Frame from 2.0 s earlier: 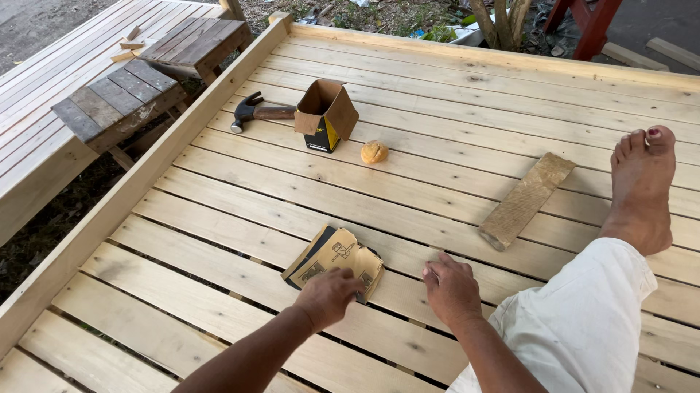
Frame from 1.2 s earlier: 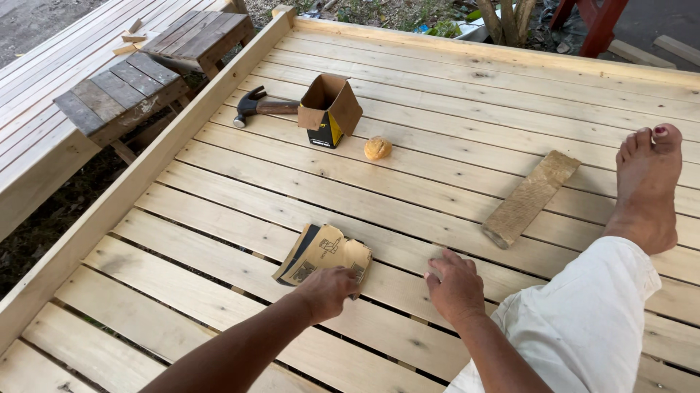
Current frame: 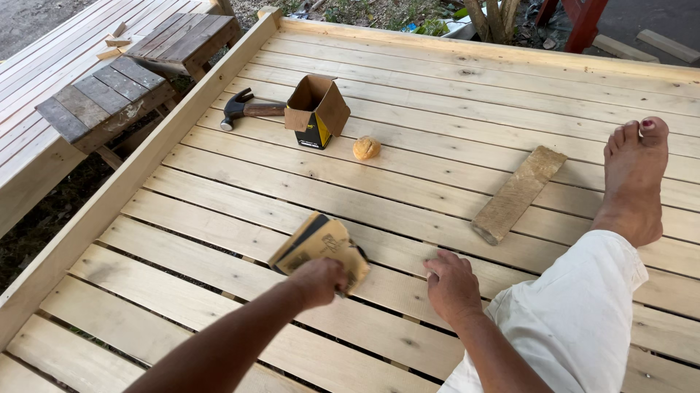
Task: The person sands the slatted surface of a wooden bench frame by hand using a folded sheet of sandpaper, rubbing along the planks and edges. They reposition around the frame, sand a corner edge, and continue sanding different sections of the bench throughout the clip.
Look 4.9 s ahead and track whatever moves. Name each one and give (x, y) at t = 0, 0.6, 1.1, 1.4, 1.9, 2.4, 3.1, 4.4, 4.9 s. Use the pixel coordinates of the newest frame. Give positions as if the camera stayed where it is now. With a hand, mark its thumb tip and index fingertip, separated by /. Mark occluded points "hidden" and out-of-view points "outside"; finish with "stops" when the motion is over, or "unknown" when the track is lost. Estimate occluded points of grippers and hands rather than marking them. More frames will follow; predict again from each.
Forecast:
folded tan and black sandpaper: (319, 253) (335, 255) (339, 257) (346, 261) (335, 255) (333, 255) (309, 249) (305, 265) (326, 257)
left hand: (334, 292)/(346, 295) (346, 297)/(359, 300) (349, 300)/(363, 299) (357, 300)/(372, 300) (346, 298)/(359, 300) (342, 298)/(357, 295) (319, 291)/(333, 290) (318, 290)/(332, 297) (335, 297)/(349, 292)
right hand: (431, 275)/(427, 264) (431, 272)/(426, 263) (428, 271)/(425, 263) (435, 274)/(430, 264) (435, 276)/(428, 265) (440, 277)/(432, 264) (421, 276)/(418, 264) (427, 272)/(420, 261) (443, 262)/(437, 253)

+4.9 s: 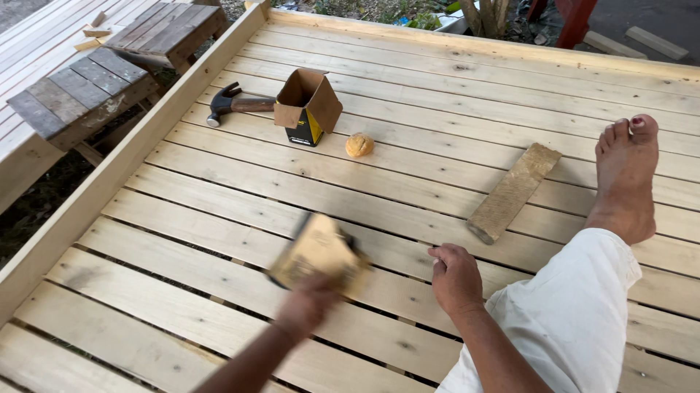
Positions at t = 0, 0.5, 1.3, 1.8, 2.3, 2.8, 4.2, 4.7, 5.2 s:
folded tan and black sandpaper: (319, 258) (319, 236) (334, 270) (354, 310) (313, 299) (233, 305) (342, 259) (389, 244) (382, 233)
left hand: (329, 298)/(343, 293) (350, 253)/(353, 219) (358, 287)/(361, 247) (380, 314)/(385, 282) (329, 309)/(338, 271) (251, 308)/(257, 267) (360, 274)/(371, 240) (423, 259)/(422, 225) (414, 242)/(413, 208)
right hand: (438, 261)/(432, 252) (441, 256)/(436, 248) (430, 267)/(429, 253) (426, 273)/(423, 250) (425, 275)/(424, 253) (417, 283)/(412, 262) (425, 279)/(421, 255) (432, 251)/(433, 233) (421, 254)/(423, 236)

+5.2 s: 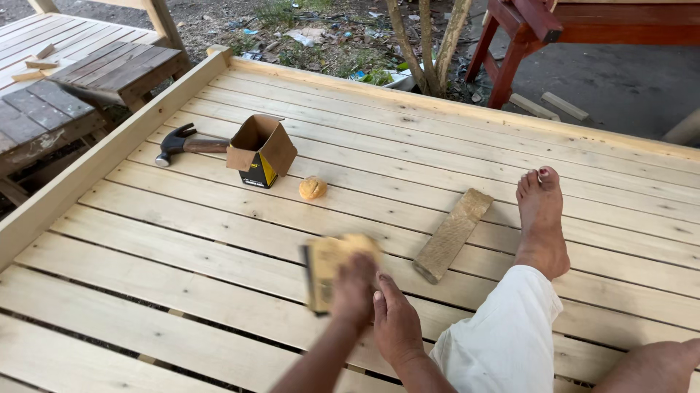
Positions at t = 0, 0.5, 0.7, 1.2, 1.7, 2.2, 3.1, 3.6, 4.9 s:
folded tan and black sandpaper: (340, 273) (234, 267) (330, 291) (313, 306) outside outside (27, 367) outside (22, 375)
left hand: (373, 282)/(371, 247) (281, 257)/(274, 232) (350, 309)/(363, 273) (339, 317)/(342, 279) outside/(32, 364) outside (56, 347)/(73, 328) outside (44, 373)/(60, 355)
right hand: (379, 295)/(381, 276) (379, 293)/(381, 275) (378, 304)/(379, 283) (381, 314)/(379, 291) (330, 265)/(327, 238) (232, 213)/(229, 194) (157, 317)/(143, 298) (173, 309)/(159, 291) (154, 315)/(144, 294)

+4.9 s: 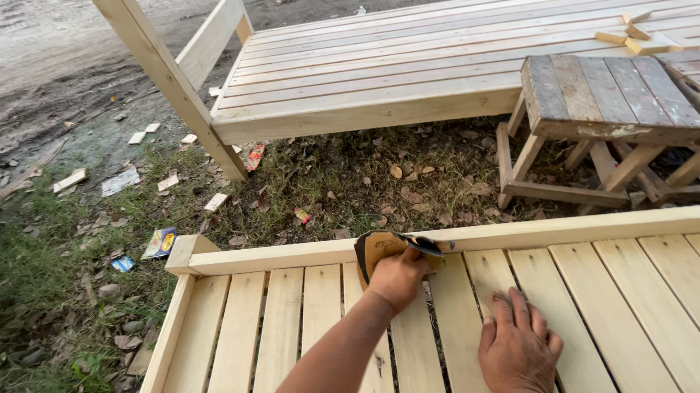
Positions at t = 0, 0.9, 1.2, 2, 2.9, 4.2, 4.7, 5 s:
folded tan and black sandpaper: (398, 258) (287, 270) (365, 261) (403, 257) (405, 257) (242, 276) (300, 271) (223, 283)
left hand: (406, 271)/(419, 269) (319, 278)/(329, 275) (374, 278)/(386, 274) (408, 274)/(419, 270) (416, 276)/(425, 269) (279, 283)/(287, 269) (315, 285)/(330, 274) (261, 284)/(262, 277)
right hand: (490, 324)/(499, 297) (483, 318)/(493, 288) (426, 318)/(437, 282) (436, 318)/(446, 285) stops

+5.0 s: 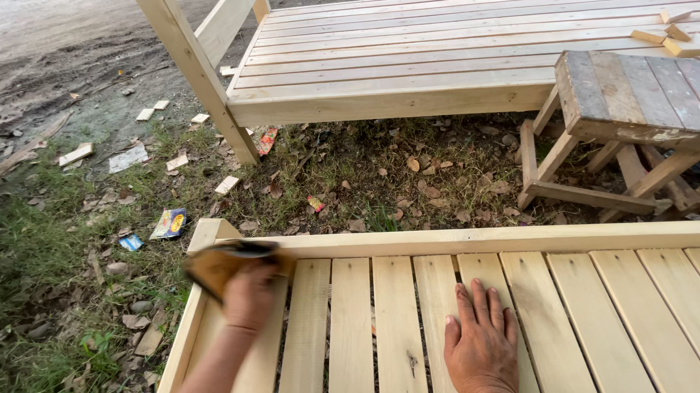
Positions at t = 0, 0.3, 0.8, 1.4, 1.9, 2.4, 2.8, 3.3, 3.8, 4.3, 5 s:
folded tan and black sandpaper: (236, 270) (417, 255) (203, 268) (361, 256) (339, 256) (366, 254) (502, 247) (466, 243) (405, 247) (454, 251) (356, 252)
left hand: (274, 273)/(276, 265) (414, 274)/(426, 269) (249, 271)/(257, 260) (372, 276)/(389, 265) (361, 273)/(375, 260) (394, 267)/(409, 256) (507, 266)/(510, 260) (480, 267)/(487, 260) (430, 263)/(444, 255) (484, 273)/(500, 263) (391, 269)/(399, 263)
right hand: (452, 319)/(463, 283) (452, 320)/(464, 286) (449, 320)/(460, 283) (447, 321)/(458, 283) (449, 320)/(458, 282) (522, 331)/(541, 297) (535, 331)/(553, 301) (532, 329)/(550, 300) (530, 330)/(549, 300) (528, 323)/(546, 295) (526, 322)/(546, 294)

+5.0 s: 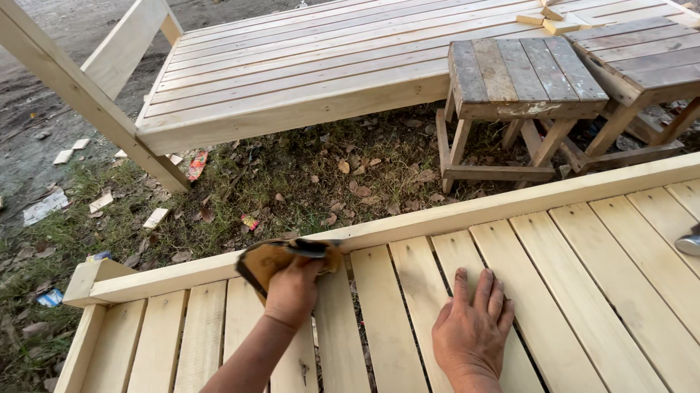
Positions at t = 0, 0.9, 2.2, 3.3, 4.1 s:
folded tan and black sandpaper: (287, 264) (333, 249) (225, 279) (266, 273) (391, 244)
left hand: (324, 275)/(332, 266) (360, 268)/(374, 255) (257, 287)/(272, 274) (274, 294)/(287, 284) (401, 262)/(412, 253)
right hand: (451, 302)/(466, 272) (454, 303)/(467, 272) (461, 303)/(474, 272) (487, 299)/(498, 270) (461, 306)/(475, 274)

